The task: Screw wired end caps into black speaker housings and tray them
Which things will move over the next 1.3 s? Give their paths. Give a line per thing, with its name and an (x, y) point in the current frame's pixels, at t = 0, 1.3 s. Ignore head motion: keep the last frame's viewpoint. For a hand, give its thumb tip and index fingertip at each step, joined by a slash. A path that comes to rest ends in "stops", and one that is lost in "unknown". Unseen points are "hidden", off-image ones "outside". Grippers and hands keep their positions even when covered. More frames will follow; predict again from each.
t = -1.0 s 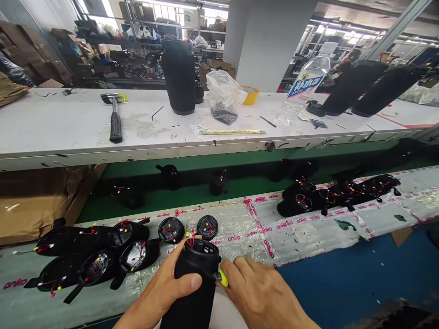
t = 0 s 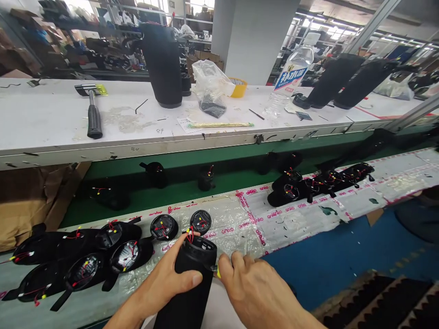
right hand: (236, 275)/(224, 266) (230, 264)/(225, 265)

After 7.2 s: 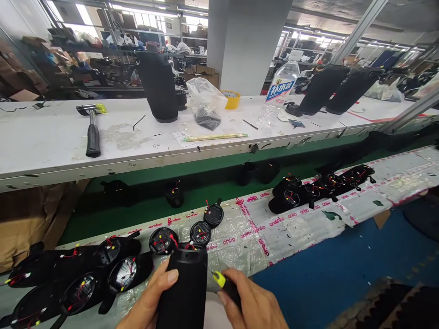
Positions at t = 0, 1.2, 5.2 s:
black speaker housing: (184, 289) (188, 300) (233, 222)
black speaker housing: (174, 194) (174, 194) (195, 265)
left hand: (177, 265)/(190, 252) (192, 281)/(197, 246) (196, 264)/(204, 228)

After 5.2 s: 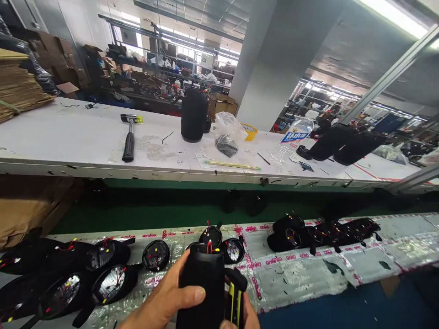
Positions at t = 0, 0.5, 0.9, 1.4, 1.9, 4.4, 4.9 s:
black speaker housing: (201, 289) (194, 295) (191, 296) (193, 297) (194, 300) (193, 311) (195, 320)
yellow and black utility knife: hidden hidden hidden (218, 306) (219, 305) hidden (226, 322)
left hand: (203, 288)/(209, 250) (199, 282)/(195, 252) (199, 286)/(190, 246) (202, 286)/(194, 246) (203, 286)/(195, 249) (198, 294)/(208, 277) (208, 313)/(211, 279)

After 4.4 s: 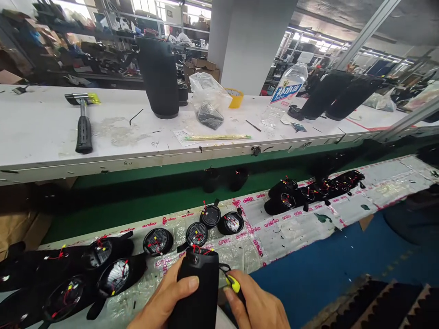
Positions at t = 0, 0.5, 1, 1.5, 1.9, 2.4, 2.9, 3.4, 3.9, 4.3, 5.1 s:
black speaker housing: (196, 290) (198, 299) (201, 301) (197, 297) (201, 301) (204, 303) (204, 301) (203, 300) (203, 301) (200, 297) (205, 298)
yellow and black utility knife: hidden (230, 290) (231, 293) (243, 284) (237, 287) (243, 287) (247, 281) (246, 283) (246, 280) (263, 286) (233, 288)
left hand: (197, 276)/(207, 255) (210, 292)/(210, 258) (212, 297)/(207, 256) (205, 285)/(206, 247) (212, 289)/(211, 246) (218, 298)/(222, 251) (219, 291)/(221, 246) (219, 292)/(218, 246) (221, 293)/(216, 251) (215, 275)/(212, 248) (218, 289)/(202, 245)

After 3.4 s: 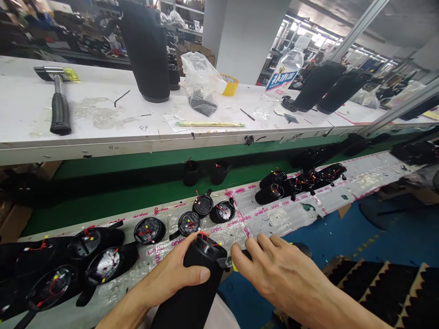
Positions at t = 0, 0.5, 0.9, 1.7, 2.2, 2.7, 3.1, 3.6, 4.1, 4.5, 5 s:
black speaker housing: (194, 282) (194, 283) (191, 280) (196, 280) (191, 281) (187, 280) (185, 282) stops
yellow and black utility knife: (235, 264) (235, 262) (251, 266) (223, 270) (229, 272) (239, 265) (220, 272) (221, 274) (216, 272) stops
left hand: (209, 273)/(209, 233) (211, 274)/(207, 237) (206, 259)/(204, 235) (208, 272)/(193, 233) (197, 275)/(207, 241) (192, 265)/(201, 238) (199, 271)/(200, 238) (198, 273)/(194, 235) (199, 272)/(194, 238) (202, 272)/(193, 231) (201, 273)/(193, 234)
right hand: (255, 259)/(240, 251) (247, 264)/(234, 251) (259, 271)/(247, 261) (231, 272)/(222, 265) (230, 273)/(225, 277) (238, 274)/(231, 272) (222, 272)/(216, 267) (224, 274)/(219, 273) (232, 278)/(219, 279) (217, 268)/(213, 269) (221, 272)/(213, 271)

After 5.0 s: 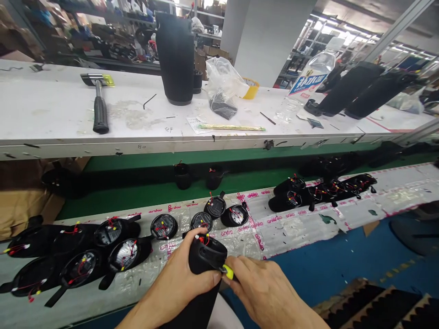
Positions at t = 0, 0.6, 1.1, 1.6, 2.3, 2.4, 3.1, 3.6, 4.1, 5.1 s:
black speaker housing: (200, 281) (201, 282) (199, 283) (199, 284) (195, 283) (194, 283) (192, 281) (193, 284) (197, 283) (188, 276)
yellow and black utility knife: (229, 272) (230, 274) (228, 276) (228, 275) (226, 269) (236, 279) (223, 274) (223, 276) (223, 276) (217, 269)
left hand: (216, 273)/(208, 234) (215, 273)/(207, 233) (212, 272)/(205, 234) (212, 273)/(202, 235) (200, 269)/(204, 230) (196, 264)/(205, 233) (207, 274)/(200, 231) (205, 275)/(199, 235) (210, 276)/(202, 234) (201, 260)/(192, 230)
right hand: (235, 276)/(226, 273) (235, 272)/(227, 272) (233, 277)/(228, 276) (238, 280)/(228, 273) (226, 274)/(224, 274) (229, 276)/(228, 278) (230, 277)/(222, 274) (240, 284)/(227, 278) (233, 283)/(226, 280) (221, 277)/(217, 272)

